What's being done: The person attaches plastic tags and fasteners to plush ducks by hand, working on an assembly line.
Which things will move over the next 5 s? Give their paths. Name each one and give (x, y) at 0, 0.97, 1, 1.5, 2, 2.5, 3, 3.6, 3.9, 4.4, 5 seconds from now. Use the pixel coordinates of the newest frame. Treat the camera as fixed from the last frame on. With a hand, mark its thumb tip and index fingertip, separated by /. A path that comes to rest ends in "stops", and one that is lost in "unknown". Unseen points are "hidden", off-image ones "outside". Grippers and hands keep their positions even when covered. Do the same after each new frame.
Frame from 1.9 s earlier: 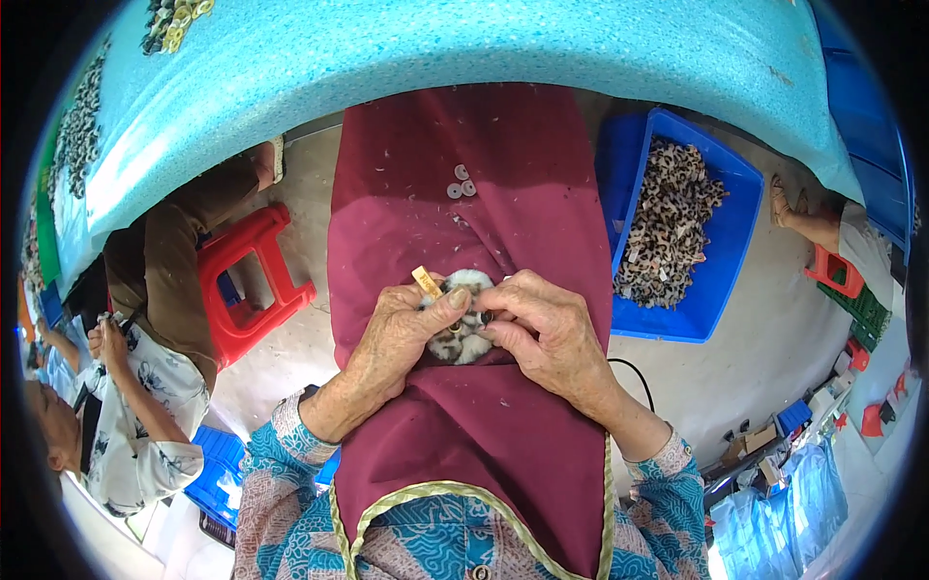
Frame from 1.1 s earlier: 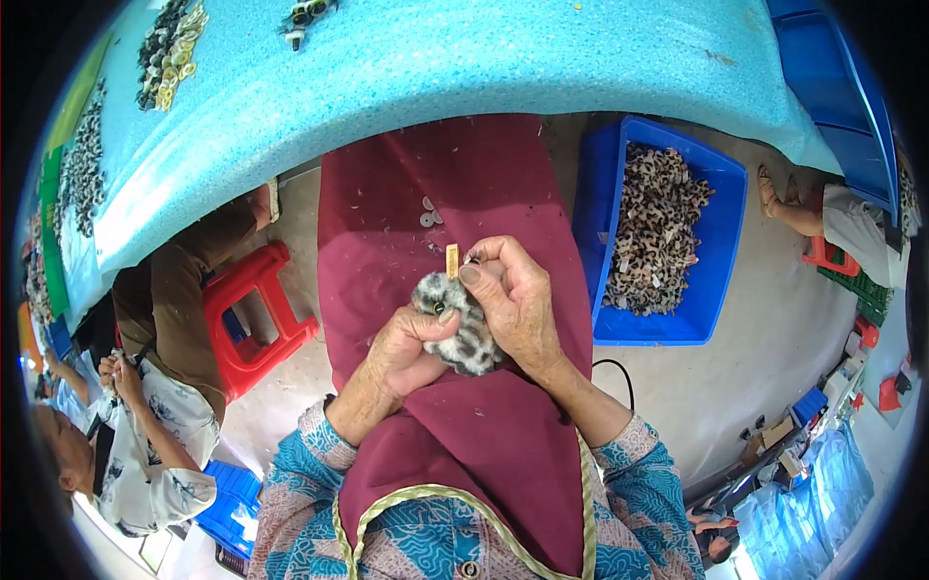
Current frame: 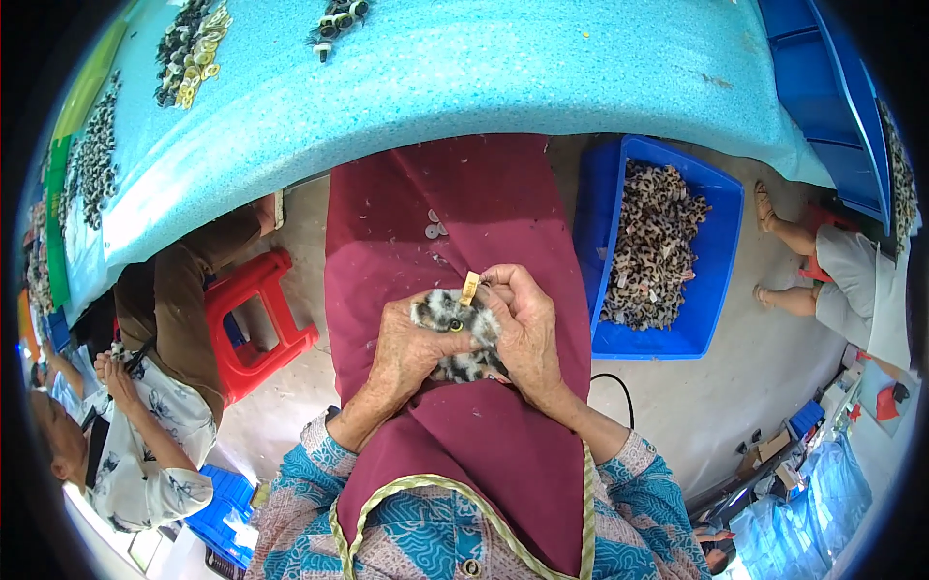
black-and-white spotted plush toy with gold loop: (459, 331) (467, 392) (470, 386) (455, 374) (461, 345) (460, 351) (457, 337) (440, 310) (455, 313) (466, 307) (455, 300)
small plastic toy eye: hidden (501, 313) (498, 308) hidden hidden hidden (486, 232) (516, 282) (507, 292) (502, 299) (494, 316)
left hand: (475, 337)/(471, 310) (478, 398)/(476, 377) (483, 395)/(482, 374) (462, 409)/(478, 367) (463, 353)/(470, 317) (462, 364)/(478, 320) (458, 349)/(465, 306) (449, 316)/(448, 285) (463, 320)/(462, 289) (478, 320)/(477, 285) (465, 301)/(469, 275)
right hand: (477, 289)/(481, 284) (491, 328)/(489, 312) (493, 316)/(488, 306) (451, 275)/(450, 290) (498, 246)/(490, 256) (458, 254)/(463, 264) (484, 240)/(484, 234) (522, 294)/(514, 268) (521, 291)/(512, 283) (506, 302)/(499, 287) (500, 321)/(493, 307)

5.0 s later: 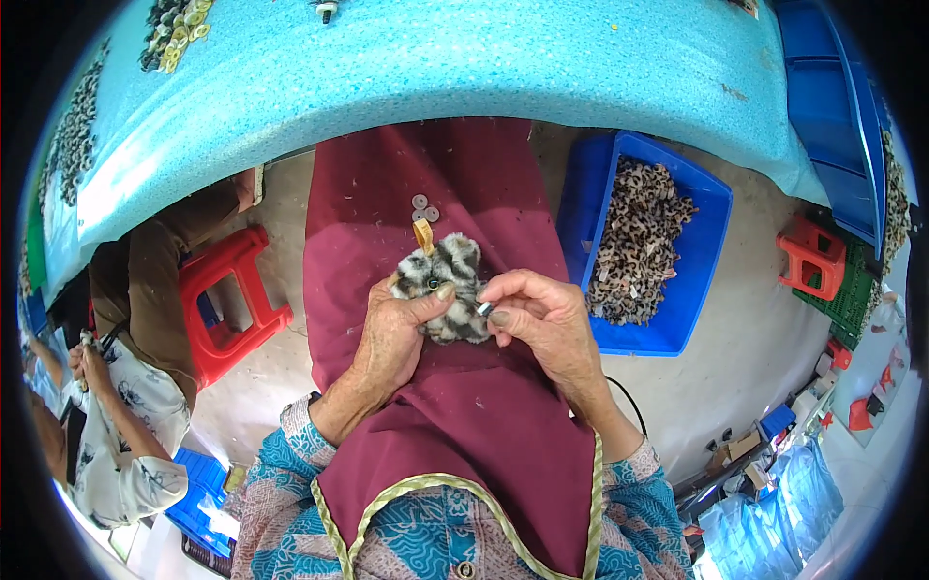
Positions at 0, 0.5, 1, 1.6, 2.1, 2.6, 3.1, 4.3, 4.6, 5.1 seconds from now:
black-and-white spotted plush toy with gold loop: (443, 289) (445, 299) (444, 294) (459, 323) (424, 418) (418, 422) (441, 416) (415, 401) (412, 386) (415, 378)
round translucent plastic washer: (431, 215) (431, 215) (431, 215) (431, 215) (431, 215) (431, 215) (446, 212) (402, 375) (409, 368) hidden
left hand: (453, 290)/(458, 263) (454, 302)/(461, 274) (467, 320)/(458, 291) (480, 359)/(470, 319) (417, 446)/(421, 400) (419, 419)/(417, 406) (434, 422)/(435, 416) (400, 413)/(402, 385) (407, 365)/(395, 333) (419, 373)/(417, 342)
right hand: (490, 313)/(483, 298) (486, 298)/(478, 288) (475, 305)/(475, 295) (493, 295)/(482, 282) (448, 423)/(461, 415) (445, 424)/(455, 414) (453, 205)/(456, 198) (428, 371)/(413, 361) (431, 367)/(419, 358) (438, 385)/(440, 361)

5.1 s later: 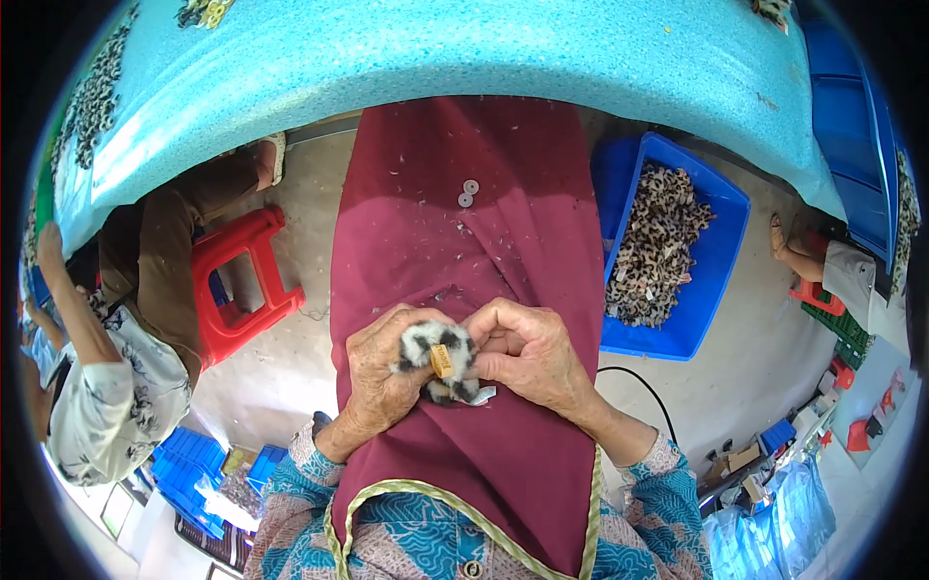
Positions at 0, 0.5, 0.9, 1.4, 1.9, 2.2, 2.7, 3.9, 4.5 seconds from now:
black-and-white spotted plush toy with gold loop: (440, 360) (452, 341) (464, 340) (466, 357) (439, 350) (434, 347) (429, 348) (447, 348) (425, 306)
small plastic toy eye: hidden hidden hidden (474, 346) hidden hidden hidden (485, 354) (451, 300)
left hand: (443, 355)/(445, 323) (460, 347)/(456, 307) (436, 356)/(466, 308) (418, 345)/(460, 315) (440, 321)/(444, 323) (409, 365)/(456, 321) (397, 325)/(430, 297) (415, 317)/(456, 309) (397, 293)/(422, 273)
right hand: (463, 368)/(467, 343) (482, 335)/(496, 316) (490, 304)/(497, 287) (488, 326)/(496, 303) (472, 305)/(446, 270) (449, 338)/(434, 300) (457, 334)/(438, 323) (459, 312)/(454, 313) outside

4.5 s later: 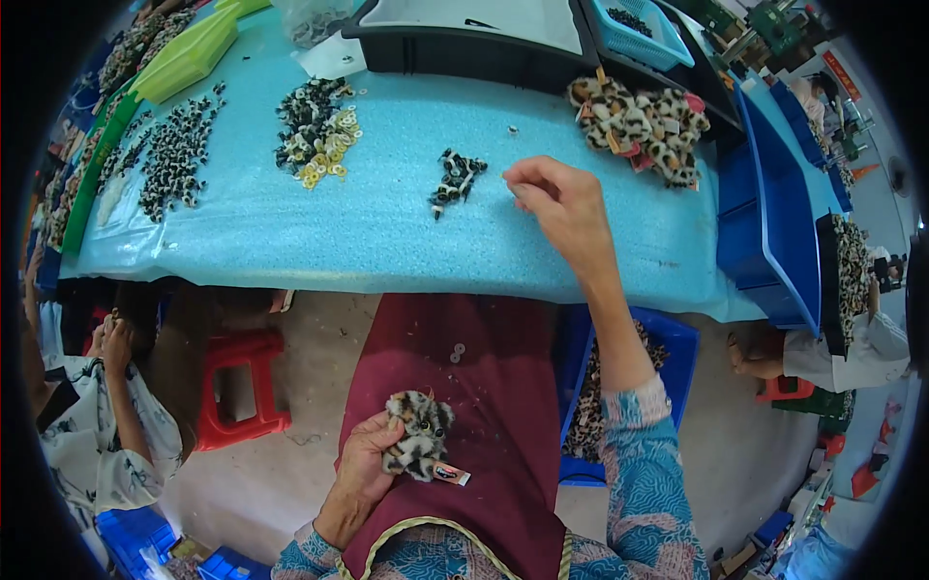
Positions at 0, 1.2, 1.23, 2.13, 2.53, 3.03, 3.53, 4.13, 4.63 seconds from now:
black-and-white spotted plush toy with gold loop: (417, 434) (414, 421) (415, 421) (422, 432) (431, 443) (431, 475) (416, 501) (447, 500) (434, 496)
round translucent plastic washer: (459, 348) (459, 348) (459, 348) (459, 348) (459, 348) (459, 348) (459, 348) (463, 348) (418, 466)
small plastic toy eye: hidden (518, 296) (510, 316) hidden hidden hidden hidden hidden hidden
left hand: (397, 421)/(415, 409) (393, 411)/(414, 394) (392, 411)/(414, 395) (423, 438)/(421, 420) (438, 460)/(428, 437) (407, 481)/(419, 468) (414, 492)/(406, 489) (420, 499)/(425, 498) (414, 494)/(413, 496)
right hand: (518, 189)/(513, 173) (521, 303)/(510, 282) (514, 325)/(503, 305) (444, 435)/(437, 425) (451, 444)/(450, 437) (457, 481)/(450, 469) (442, 525)/(437, 513) (474, 339)/(465, 335) (427, 468)/(421, 460)

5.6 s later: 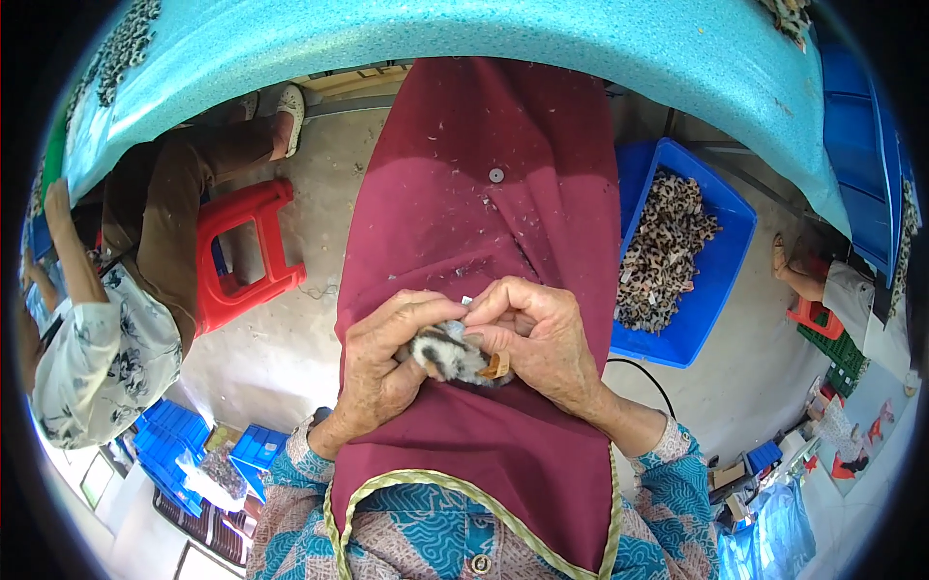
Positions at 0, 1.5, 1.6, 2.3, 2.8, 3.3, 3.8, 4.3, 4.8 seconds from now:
black-and-white spotted plush toy with gold loop: (453, 352) (463, 302) (464, 299) (554, 280) hidden hidden hidden hidden hidden
left hand: (440, 345)/(453, 303) (458, 302)/(461, 273) (456, 296)/(461, 268) (504, 298)/(523, 253) (509, 251)/(507, 246) (456, 121)/(441, 110) (458, 145)/(443, 128) (446, 174)/(436, 157) (474, 151)/(465, 139)
right hand: (469, 332)/(468, 322) (492, 303)/(489, 283) (500, 299)/(493, 278) (588, 257)/(581, 238) (766, 230)/(771, 220) (765, 13)/(763, 2) unknown

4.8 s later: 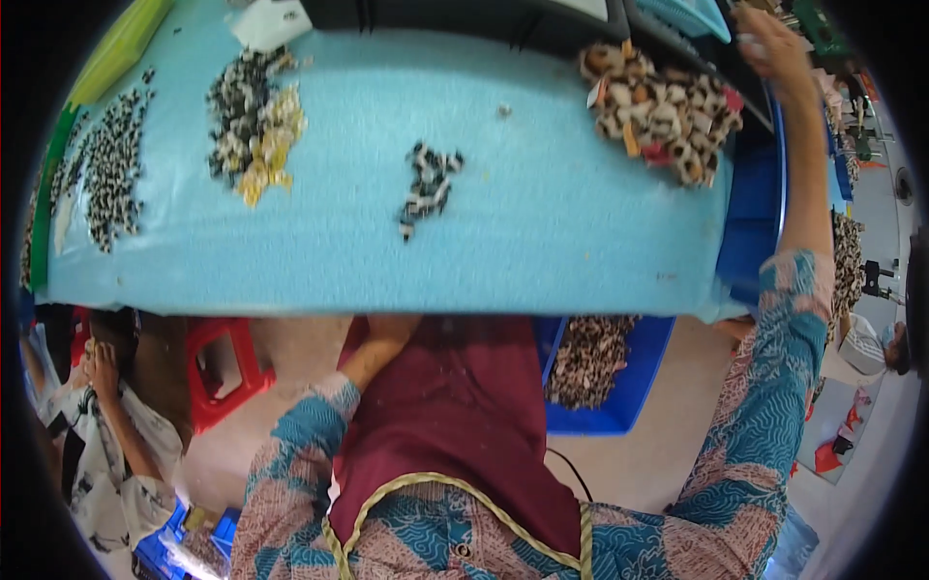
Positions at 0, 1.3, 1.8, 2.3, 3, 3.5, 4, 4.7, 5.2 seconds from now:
handful of translucent plastic washers: (749, 46) (457, 349) stops
leopard-print plush toy with pink patch: (662, 128) (662, 128) (734, 151) (486, 372) (470, 402) (465, 409) (458, 424) (428, 398) (431, 400)
left hand: (421, 294)/(412, 282) (433, 278)/(417, 274) (468, 357)/(460, 347) (481, 364)/(487, 347) (445, 383)/(442, 382) (446, 403)/(455, 405) (466, 411)/(464, 424) (418, 385)/(410, 388) (423, 399)/(415, 396)
right hand: (750, 15)/(737, 13) (639, 226)/(648, 210) (762, 182)/(750, 165) (527, 395)/(507, 354) (474, 412)/(464, 369) (460, 420)/(458, 389) (473, 427)/(464, 365) (470, 417)/(434, 381) (441, 412)/(429, 373)

